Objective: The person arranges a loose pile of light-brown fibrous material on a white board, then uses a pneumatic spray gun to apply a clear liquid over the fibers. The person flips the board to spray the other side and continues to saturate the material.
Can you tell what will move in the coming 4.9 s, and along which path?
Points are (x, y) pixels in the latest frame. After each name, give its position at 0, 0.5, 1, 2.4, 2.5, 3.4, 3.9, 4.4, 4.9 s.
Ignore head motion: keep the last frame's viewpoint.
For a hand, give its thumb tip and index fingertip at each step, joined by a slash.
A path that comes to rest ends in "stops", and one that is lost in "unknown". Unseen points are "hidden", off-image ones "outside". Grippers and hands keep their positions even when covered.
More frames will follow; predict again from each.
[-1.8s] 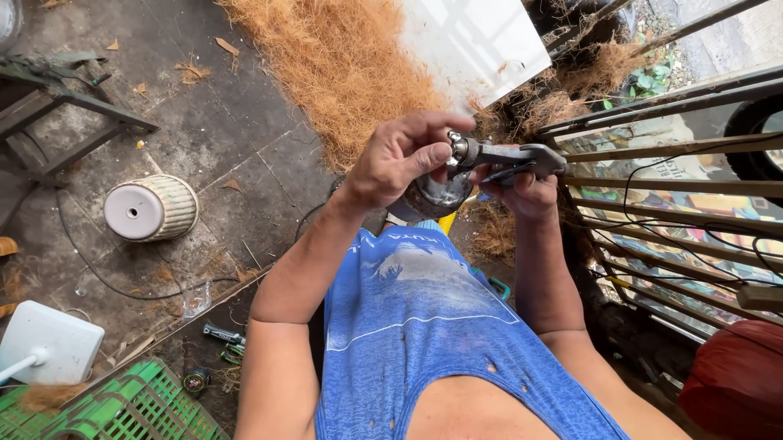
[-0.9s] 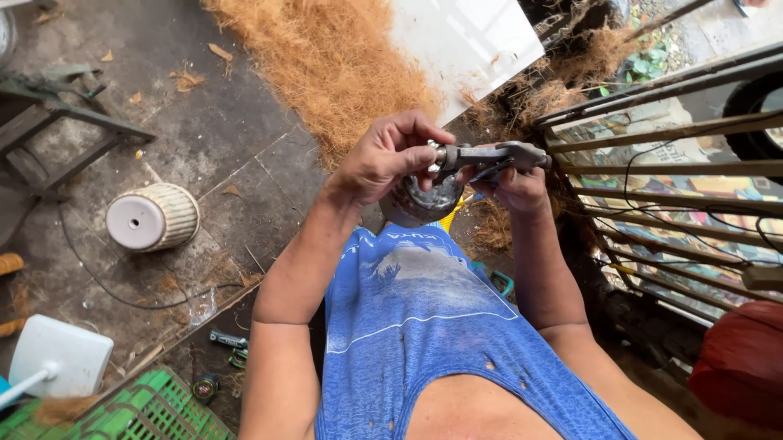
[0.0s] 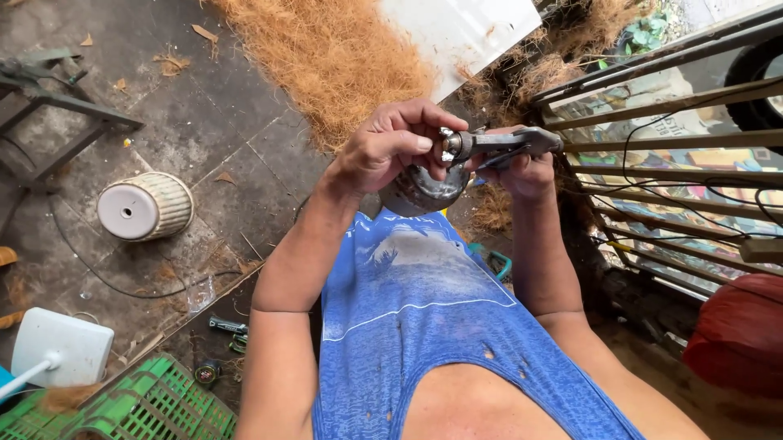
metal spray gun with canister: (465, 159) (464, 156) (465, 151) (413, 168) (411, 168) (440, 136) (407, 159) (353, 174) (324, 144)
yellow coiled air hose: (443, 213) (443, 210) (465, 188) (446, 226) (445, 226) (433, 197) (416, 215) (359, 136) (292, 202)
left hand: (430, 145)/(459, 123) (440, 146)/(450, 122) (429, 138)/(428, 146) (310, 123)/(321, 112) (310, 123)/(321, 111) (305, 120)/(317, 110) (299, 108)/(316, 105) (285, 139)/(287, 130) (270, 208)/(296, 188)
right hand: (527, 164)/(482, 160) (517, 162)/(480, 155) (502, 161)/(477, 148) (409, 175)/(412, 165) (406, 175)/(409, 166) (433, 137)/(443, 143) (401, 161)/(403, 166) (357, 174)/(355, 184) (335, 155)/(341, 149)

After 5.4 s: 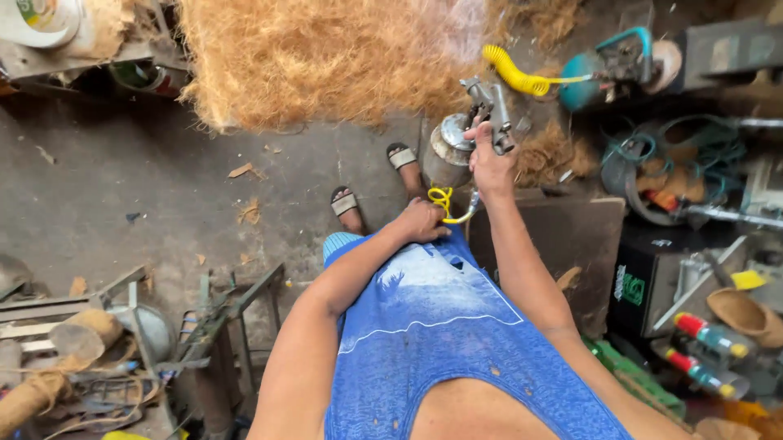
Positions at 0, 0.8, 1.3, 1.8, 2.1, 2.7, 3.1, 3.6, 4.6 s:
metal spray gun with canister: (473, 126) (421, 157) (375, 154) (313, 146) (288, 149) (294, 153) (364, 152) (444, 158) (414, 122)
yellow coiled air hose: (442, 199) (392, 213) (371, 218) (348, 217) (338, 218) (364, 174) (361, 227) (405, 190) (383, 195)
left hand: (449, 234)/(443, 222) (404, 250)/(395, 246) (381, 245)/(375, 246) (352, 243)/(351, 246) (338, 244)/(340, 248) (339, 248)/(338, 256) (366, 252)/(359, 256) (412, 250)/(401, 247) (396, 230)/(390, 228)
right hand: (485, 119)/(472, 125) (431, 141)/(427, 166) (376, 137)/(381, 156) (308, 133)/(320, 147) (278, 137)/(294, 151) (287, 145)/(304, 158) (359, 143)/(369, 158) (448, 141)/(446, 159) (416, 92)/(424, 113)

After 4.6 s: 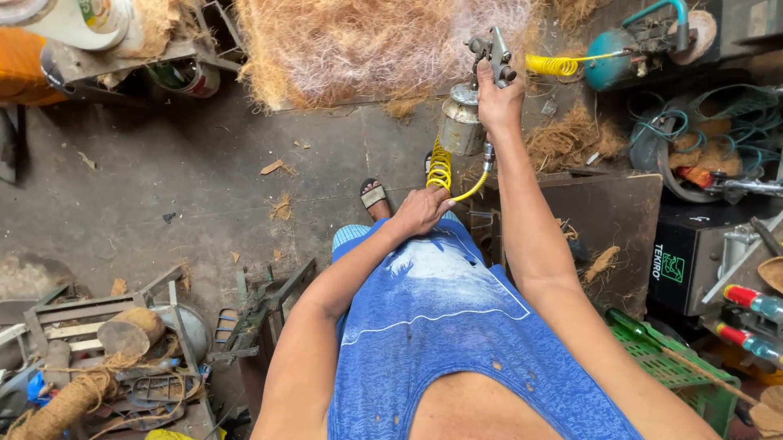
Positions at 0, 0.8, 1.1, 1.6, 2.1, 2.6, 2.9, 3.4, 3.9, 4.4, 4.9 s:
metal spray gun with canister: (477, 88) (384, 93) (354, 96) (310, 107) (293, 109) (259, 94) (226, 125) (200, 131) (150, 33) (154, 20) (167, 87)
yellow coiled air hose: (439, 169) (400, 180) (387, 181) (337, 193) (363, 115) (261, 175) (234, 164) (207, 195) (159, 135) (145, 110) (182, 115)
left hand: (454, 201)/(445, 201) (405, 208)/(400, 211) (386, 209)/(381, 218) (348, 227)/(338, 218) (299, 213)/(293, 208) (242, 195)/(242, 190) (202, 206)/(216, 199) (177, 217)/(195, 211) (118, 150)/(148, 145) (102, 122)/(129, 119) (107, 145)/(138, 144)
right hand: (482, 56)/(486, 79) (373, 69)/(391, 93) (343, 75)/(361, 96) (303, 101)/(308, 115) (291, 104)/(297, 103) (249, 88)/(268, 103) (224, 116)/(238, 127) (188, 121)/(219, 134) (139, 14)/(167, 32) (142, 2)/(158, 24) (169, 78)/(175, 89)

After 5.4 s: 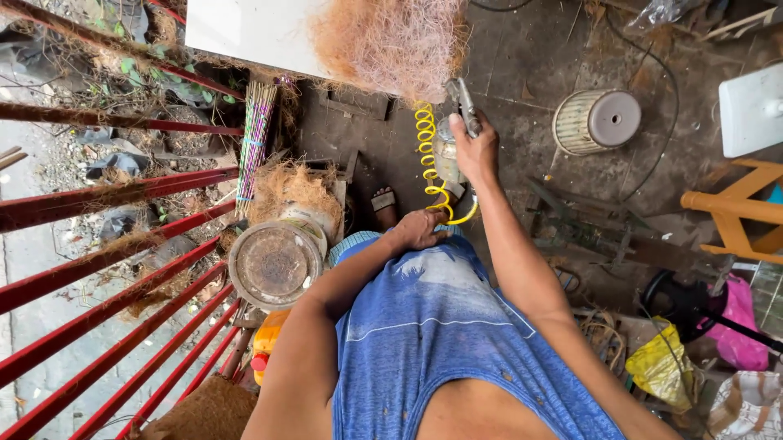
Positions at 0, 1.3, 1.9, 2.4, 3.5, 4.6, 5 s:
metal spray gun with canister: (458, 125) (380, 100) (428, 132) (453, 99) outside outside outside
yellow coiled air hose: (429, 165) (396, 181) (405, 169) (451, 183) (554, 20) outside outside
left hand: (450, 233)/(447, 221) (403, 206)/(400, 207) (426, 226)/(418, 223) (469, 216)/(463, 206) (607, 42)/(583, 31) outside outside
right hand: (454, 116)/(462, 114) (379, 75)/(381, 90) (429, 115)/(431, 122) (450, 80)/(450, 91) outside outside outside

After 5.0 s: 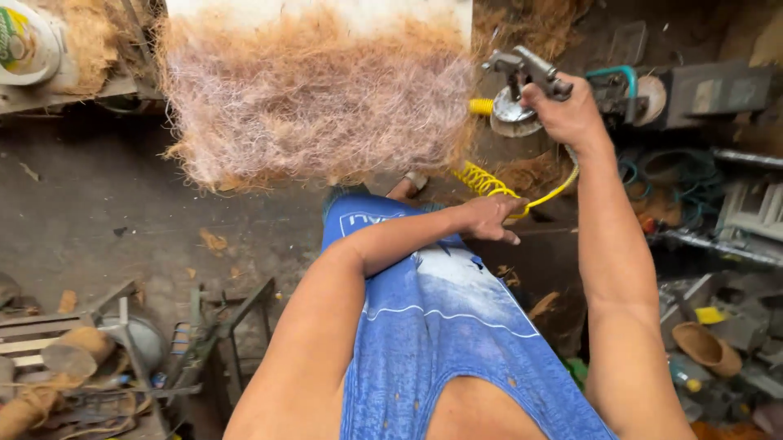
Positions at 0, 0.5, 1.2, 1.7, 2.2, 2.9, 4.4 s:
metal spray gun with canister: (522, 90) (539, 75) (548, 51) (534, 36) (492, 13) (437, 23) (497, 144)
yellow coiled air hose: (486, 183) (501, 165) (521, 135) (525, 132) (522, 118) (515, 84) (474, 185)
left hand: (521, 242)/(526, 199) (569, 207)/(568, 165) (634, 132)/(611, 101) (634, 120)/(605, 85) (636, 86)/(598, 52) (592, 40)/(584, 41) (507, 200)/(501, 181)
right hand: (518, 84)/(526, 101) (542, 77)/(552, 87) (552, 53)/(578, 52) (533, 26)/(550, 33) outside (396, 16)/(411, 11) (498, 142)/(501, 138)

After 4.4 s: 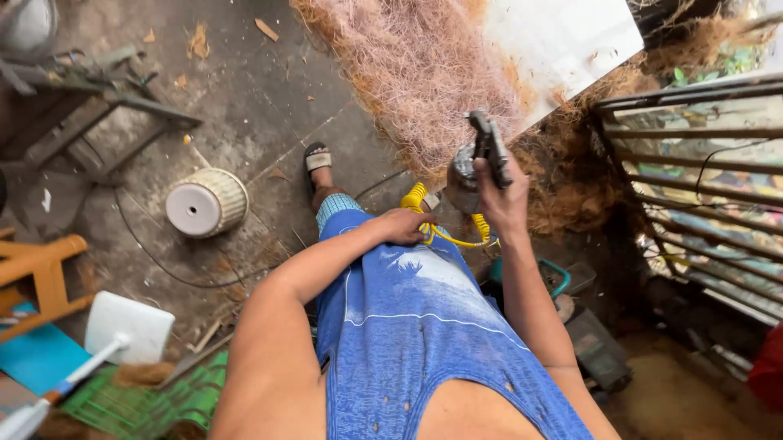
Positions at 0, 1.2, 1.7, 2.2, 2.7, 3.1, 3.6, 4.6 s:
metal spray gun with canister: (476, 159) (273, 48) (284, 93) (329, 173) (346, 184) (351, 173) (232, 26) outside
yellow coiled air hose: (420, 204) (343, 135) (254, 115) (297, 137) (311, 142) (326, 154) (317, 105) (293, 74)
left hand: (427, 237)/(437, 224) (252, 150)/(258, 146) (210, 132)/(216, 123) (219, 157)/(241, 149) (233, 176)/(256, 169) (243, 178)/(263, 173) (188, 120)/(203, 114) (159, 92)/(172, 88)
right hand: (480, 155)/(482, 161) (248, 39)/(268, 39) (277, 85)/(298, 99) (341, 174)/(345, 182) (360, 183)/(362, 189) (361, 171)/(368, 180) (222, 16)/(247, 26) outside

